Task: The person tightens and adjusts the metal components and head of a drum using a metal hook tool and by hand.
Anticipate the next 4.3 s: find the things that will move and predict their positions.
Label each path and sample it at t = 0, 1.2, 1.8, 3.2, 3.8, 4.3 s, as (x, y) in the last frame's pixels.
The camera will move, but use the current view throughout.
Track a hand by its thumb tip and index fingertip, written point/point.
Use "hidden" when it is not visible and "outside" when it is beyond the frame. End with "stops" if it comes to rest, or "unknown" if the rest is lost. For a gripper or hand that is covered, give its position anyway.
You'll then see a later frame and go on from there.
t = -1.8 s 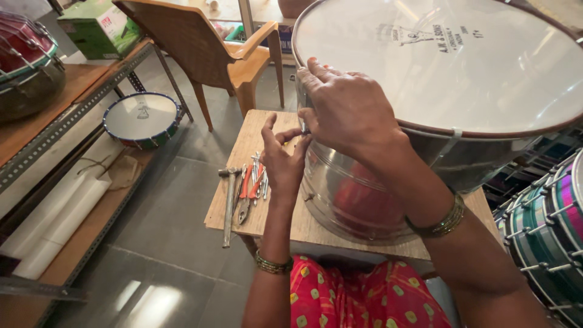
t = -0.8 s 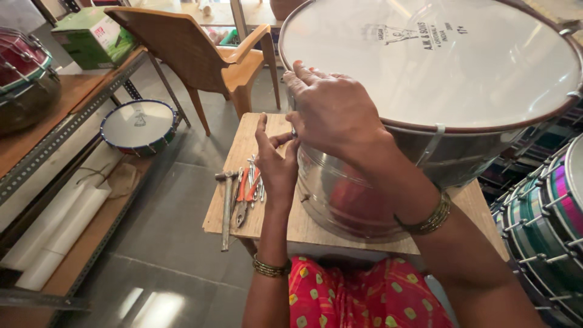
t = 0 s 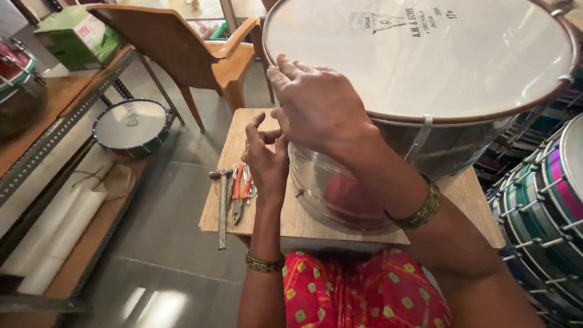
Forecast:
left hand: (287, 137)/(261, 114) (285, 137)/(263, 118) (263, 77)/(257, 62) (267, 46)/(280, 75) (313, 109)/(308, 104) (309, 108)/(309, 106)
right hand: (281, 116)/(280, 67) (282, 121)/(279, 72) (497, 82)/(547, 31) (499, 107)/(471, 110) outside/(527, 100) (515, 124)/(499, 122)

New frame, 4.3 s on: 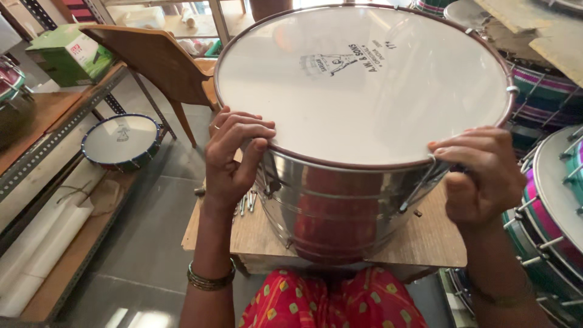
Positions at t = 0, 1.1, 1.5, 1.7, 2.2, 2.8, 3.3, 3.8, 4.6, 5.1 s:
large steel drum with white head: (355, 128) (366, 114) (368, 116) (374, 118) (357, 118) (356, 124) (366, 121) (363, 115) (362, 109) (351, 118)
left hand: (267, 138)/(269, 135) (361, 151)/(349, 143) (356, 147)/(345, 134) (374, 146)/(356, 132) (514, 119)/(500, 107) (509, 124)/(491, 112) (267, 79)/(268, 81) (287, 140)/(267, 98) (349, 171)/(317, 137) (391, 164)/(390, 131)
right hand: (463, 159)/(452, 154) (503, 115)/(479, 114) (520, 128)/(514, 90) (491, 156)/(496, 146) (443, 177)/(448, 176) (442, 182)/(444, 179) (455, 189)/(461, 181) (360, 161)/(386, 147) (450, 165)/(466, 140) (499, 120)/(498, 87)

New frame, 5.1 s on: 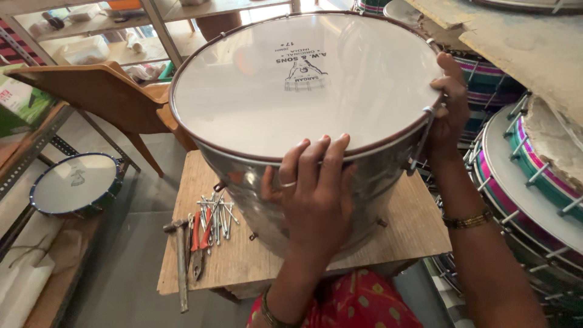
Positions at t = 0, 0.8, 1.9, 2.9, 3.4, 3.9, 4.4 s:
large steel drum with white head: (308, 128) (308, 127) (307, 121) (308, 130) (301, 129) (331, 136) (317, 138)
left hand: (350, 167)/(342, 138) (448, 108)/(435, 91) (436, 107)/(421, 102) (230, 153)/(211, 117) (266, 175)/(229, 140) (363, 188)/(337, 159) (269, 182)/(236, 143)
right hand: (440, 110)/(435, 80) (402, 173)/(412, 166) (406, 173)/(411, 174) (286, 172)/(310, 147) (340, 169)/(355, 147) (455, 112)/(443, 105) (375, 190)/(408, 135)

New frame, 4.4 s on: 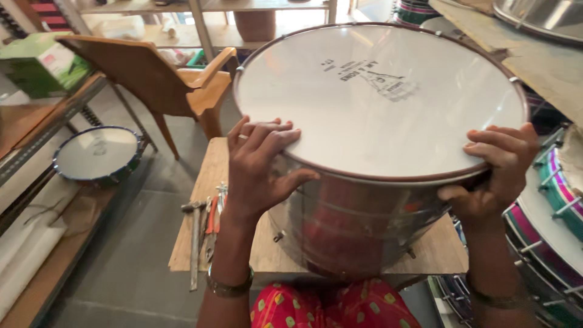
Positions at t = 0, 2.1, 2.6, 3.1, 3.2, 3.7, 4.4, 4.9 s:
large steel drum with white head: (375, 141) hidden hidden (366, 139) (365, 140) (385, 143) (388, 152) (388, 152)
metal hook rod: hidden hidden hidden hidden hidden (238, 208) (386, 63) (372, 74)
left hand: (323, 177)/(295, 134) (207, 193)/(198, 186) (250, 210)/(243, 207) (246, 204)/(243, 205) (245, 204)/(243, 207) (247, 216)/(248, 223) (410, 88)/(390, 84) (396, 99)/(386, 107)

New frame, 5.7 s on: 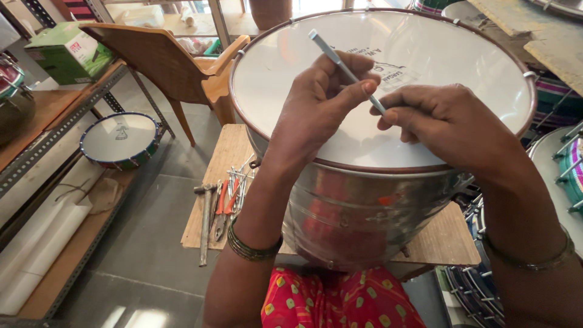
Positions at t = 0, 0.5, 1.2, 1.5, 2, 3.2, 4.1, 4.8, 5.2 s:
metal hook rod: (349, 72) (351, 71) (343, 68) (341, 69) (341, 66) (334, 69) (353, 77) (351, 72) (350, 72)
small metal nut: hidden (379, 130) (382, 122) (383, 118) (385, 111) (372, 105) (393, 119) stops
left hand: (371, 82)/(366, 69) (379, 84)/(369, 81) (376, 84)/(362, 82) (377, 81)/(370, 79) (368, 84)/(366, 79) (365, 83)/(360, 78) (390, 78)/(378, 69) (377, 80)/(370, 70) (375, 83)/(375, 65)
right hand: (390, 117)/(381, 116) (392, 119)/(380, 116) (391, 119)/(381, 115) (385, 122)/(375, 124) (379, 127)/(392, 108) (408, 109)/(391, 107) (390, 127)/(391, 126) (396, 119)/(387, 124) (395, 124)/(388, 127)

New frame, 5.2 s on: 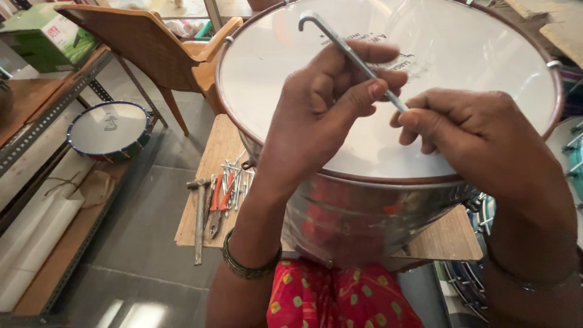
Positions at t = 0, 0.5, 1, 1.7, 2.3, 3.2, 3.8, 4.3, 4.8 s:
large steel drum with white head: (377, 129) (377, 129) (377, 129) (377, 129) (377, 129) (337, 131) (329, 127) (344, 126) (338, 126)
metal hook rod: (356, 62) (347, 64) (342, 63) (401, 82) (483, 117) (369, 209) (375, 185) hidden hidden
small metal nut: (405, 112) (397, 127) hidden hidden hidden hidden hidden hidden (362, 260)
left hand: (389, 77)/(387, 53) (378, 89)/(369, 81) (371, 74)/(368, 74) (406, 111)/(405, 106) (366, 152)/(357, 124) (344, 172)/(347, 145) (361, 192)/(346, 140) (371, 180)/(366, 160) (371, 173)/(359, 158)
right hand: (407, 120)/(397, 124) (400, 131)/(395, 130) (406, 120)/(404, 123) (407, 82)/(404, 77) (473, 109)/(479, 110) (362, 208)/(374, 209) (365, 195)/(376, 209) (362, 203)/(374, 205) (347, 269)/(347, 265)

